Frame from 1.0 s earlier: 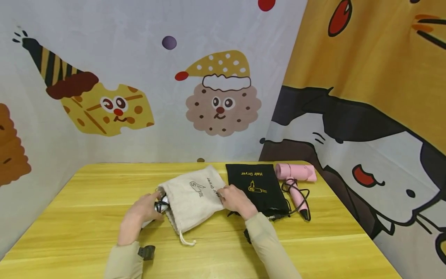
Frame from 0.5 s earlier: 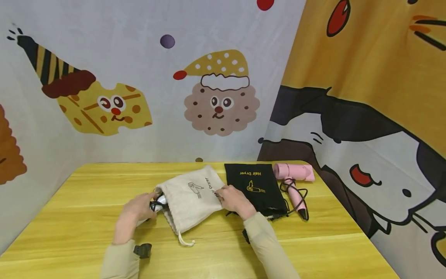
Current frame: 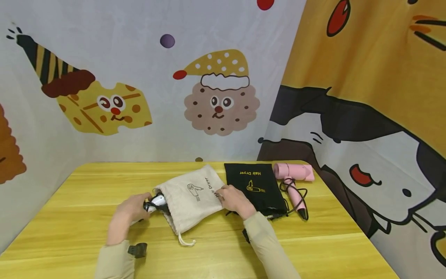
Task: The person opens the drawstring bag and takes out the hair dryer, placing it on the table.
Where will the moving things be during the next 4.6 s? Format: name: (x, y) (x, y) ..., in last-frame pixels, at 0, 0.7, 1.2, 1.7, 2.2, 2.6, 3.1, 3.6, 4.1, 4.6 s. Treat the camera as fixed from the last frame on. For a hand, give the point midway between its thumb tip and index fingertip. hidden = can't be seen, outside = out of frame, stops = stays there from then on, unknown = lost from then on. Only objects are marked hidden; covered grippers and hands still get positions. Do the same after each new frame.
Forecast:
white hair dryer: (158, 202) (155, 204) (151, 206) (150, 207) (149, 209) (150, 209) (156, 202) stops
left hand: (151, 210) (146, 213) (142, 217) (139, 219) (137, 224) (137, 226) (147, 214) (146, 214) (141, 217) (139, 219)

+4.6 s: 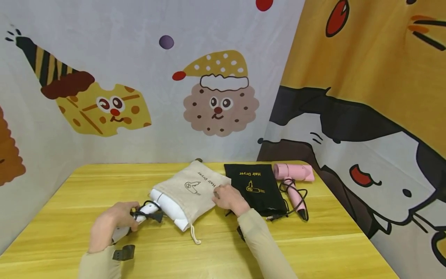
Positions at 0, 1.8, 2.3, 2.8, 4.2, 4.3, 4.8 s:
white hair dryer: (154, 205) hidden (156, 207) (162, 206) (165, 211) (165, 212) (165, 203)

